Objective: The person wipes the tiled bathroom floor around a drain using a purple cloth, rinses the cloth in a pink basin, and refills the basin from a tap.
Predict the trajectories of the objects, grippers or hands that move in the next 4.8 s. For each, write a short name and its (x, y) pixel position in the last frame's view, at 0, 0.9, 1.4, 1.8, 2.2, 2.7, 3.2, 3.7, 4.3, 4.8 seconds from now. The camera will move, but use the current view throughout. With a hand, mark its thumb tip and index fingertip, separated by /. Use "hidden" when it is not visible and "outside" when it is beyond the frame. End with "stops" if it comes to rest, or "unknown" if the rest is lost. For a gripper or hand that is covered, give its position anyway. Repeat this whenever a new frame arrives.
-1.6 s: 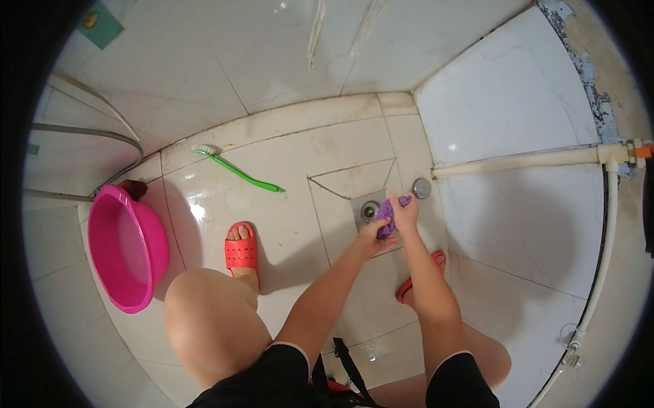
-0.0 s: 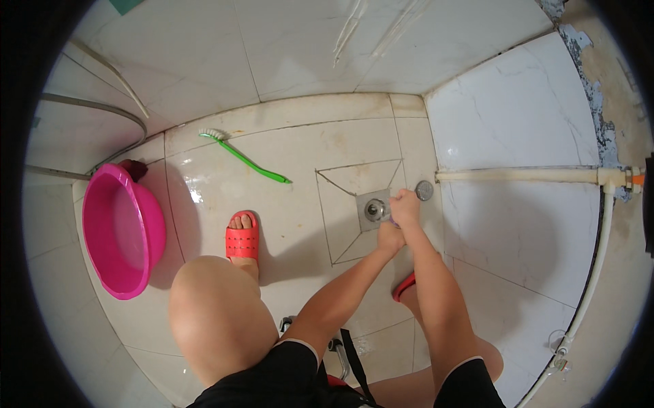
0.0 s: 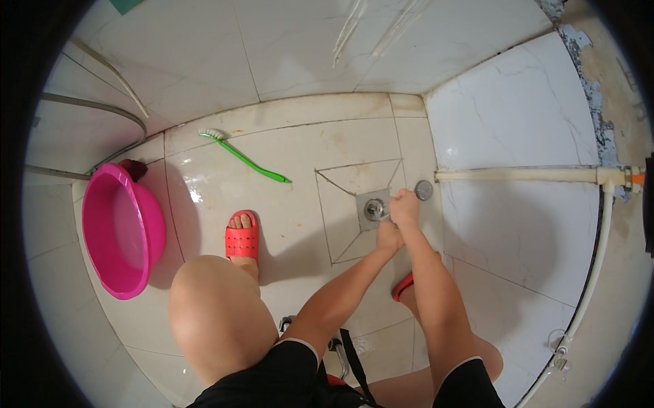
purple cloth: (392, 222) (411, 271) (361, 377) outside outside outside (295, 397) outside (346, 391) (339, 392)
left hand: (408, 224)/(399, 224) (395, 261)/(395, 257) (361, 384)/(364, 362) outside outside outside outside/(306, 396) outside (310, 378)/(314, 369) (296, 363)/(309, 349)
right hand: (389, 198)/(393, 201) (404, 280)/(419, 263) (382, 386)/(388, 367) outside/(317, 406) outside outside (317, 397)/(319, 381) outside/(330, 393) (348, 395)/(354, 395) (336, 391)/(342, 398)

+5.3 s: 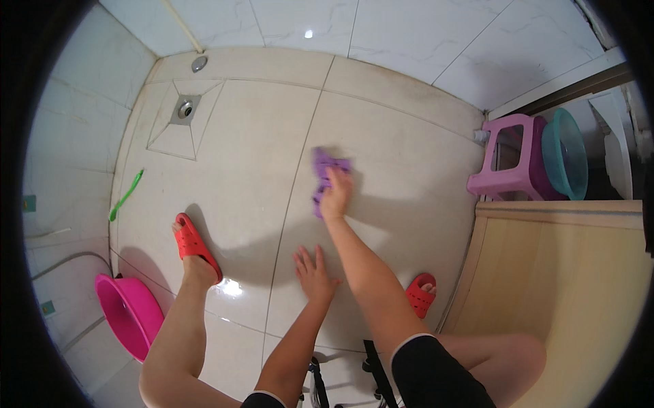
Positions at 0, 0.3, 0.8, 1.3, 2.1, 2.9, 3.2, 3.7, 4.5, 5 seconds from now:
purple cloth: (328, 173) (406, 180) (389, 148) (415, 240) (353, 290) (325, 252) (284, 164) (288, 234) (337, 186) (393, 160)
left hand: (338, 281)/(317, 247) (334, 282)/(312, 249) (336, 283)/(315, 249) (341, 280)/(320, 247) (331, 293)/(333, 294) (328, 273)/(311, 258) (289, 190)/(277, 172) (305, 256)/(281, 247) (327, 234)/(297, 211) (330, 238)/(296, 207)
right hand: (332, 183)/(332, 168) (418, 196)/(425, 179) (378, 161)/(379, 150) (413, 244)/(425, 230) (355, 295)/(367, 282) (333, 257)/(348, 244) (300, 165)/(305, 157) (306, 238)/(310, 223) (338, 190)/(363, 174) (408, 163)/(409, 149)

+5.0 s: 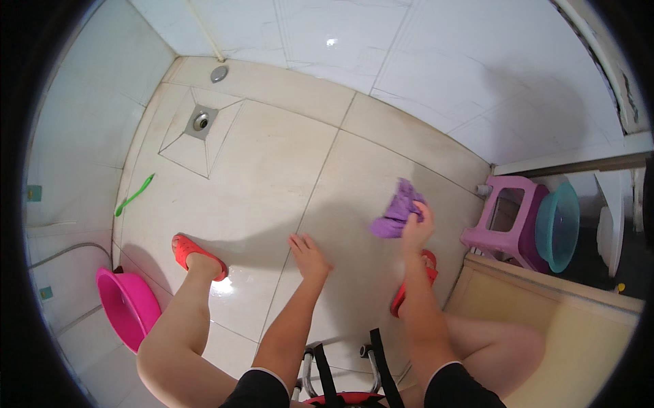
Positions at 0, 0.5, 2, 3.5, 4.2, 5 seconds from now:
purple cloth: (400, 209) (421, 202) (471, 178) (472, 167) (343, 130) (387, 170)
left hand: (331, 267)/(304, 235) (363, 260)/(348, 226) (371, 257)/(353, 219) (384, 225)/(363, 184) (379, 215)/(364, 182) (316, 246)/(286, 209)
right hand: (412, 214)/(416, 202) (403, 217)/(409, 204) (473, 182)/(481, 171) (476, 168)/(484, 166) (354, 135)/(350, 119) (392, 182)/(395, 164)

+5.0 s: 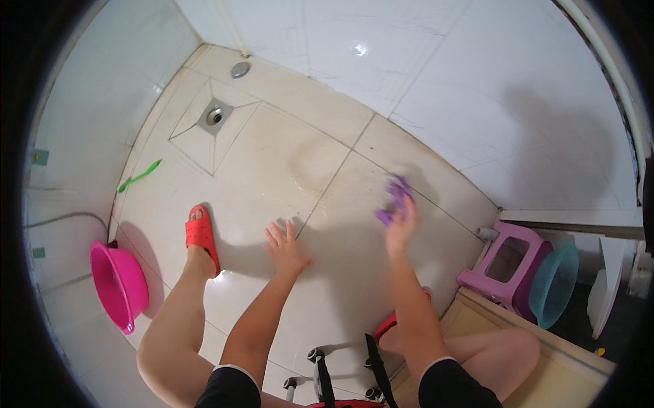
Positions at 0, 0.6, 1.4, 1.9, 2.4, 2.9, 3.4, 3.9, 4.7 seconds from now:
purple cloth: (395, 199) (331, 193) (288, 159) (364, 158) (363, 133) (299, 115) (387, 121) (262, 103) (243, 121)
left hand: (311, 261)/(288, 220) (315, 268)/(295, 227) (320, 273)/(299, 231) (319, 270)/(300, 233) (275, 190)/(245, 165) (260, 189)/(230, 160) (260, 192)/(229, 164) unknown
right hand: (399, 211)/(405, 195) (330, 198)/(341, 182) (298, 158)/(304, 141) (354, 169)/(370, 157) (369, 140)/(377, 135) (302, 130)/(304, 121) (380, 134)/(390, 124) (267, 111)/(261, 98) (248, 124)/(250, 113)

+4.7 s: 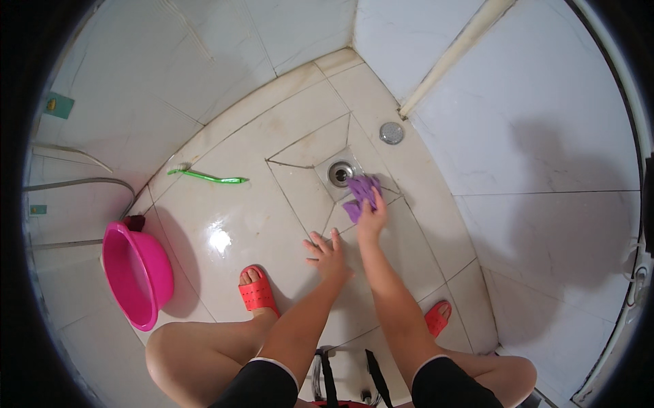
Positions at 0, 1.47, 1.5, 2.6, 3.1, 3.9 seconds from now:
purple cloth: (362, 194) (368, 320) (364, 316) (328, 198) (295, 199) (359, 185)
left hand: (352, 275)/(332, 231) (308, 268)/(286, 227) (304, 271)/(282, 229) (303, 279)/(284, 234) (304, 279)/(286, 237) (298, 275)/(282, 239)
right hand: (366, 201)/(373, 189) (354, 325)/(384, 315) (350, 321)/(381, 312) (332, 202)/(352, 191) (302, 211)/(300, 196) (360, 195)/(375, 183)

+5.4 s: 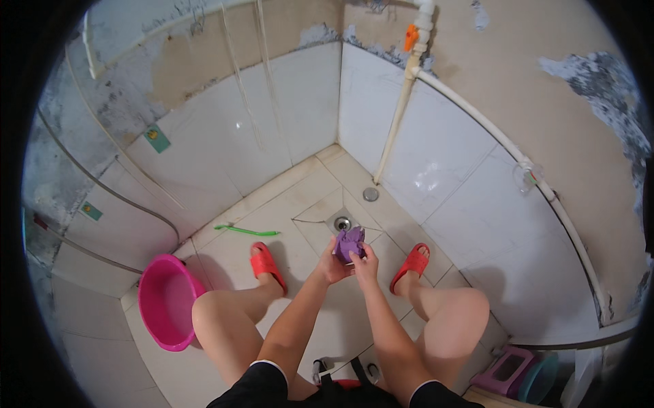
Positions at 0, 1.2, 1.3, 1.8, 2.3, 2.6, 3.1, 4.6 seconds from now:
purple cloth: (349, 244) (352, 218) (353, 216) (356, 213) (355, 212) (351, 205) (368, 214) (405, 231)
left hand: (333, 237)/(357, 248) (366, 227)/(363, 225) (368, 224)/(366, 226) (367, 215)/(362, 219) (369, 217)/(368, 220) (366, 216)/(364, 222) (370, 222)/(360, 220) (319, 248)/(307, 235)
right hand: (352, 251)/(359, 241) (344, 220)/(347, 216) (346, 218)/(348, 215) (348, 208)/(350, 207) (341, 212)/(345, 208) (344, 208)/(347, 207) (362, 206)/(368, 209) (394, 233)/(407, 228)

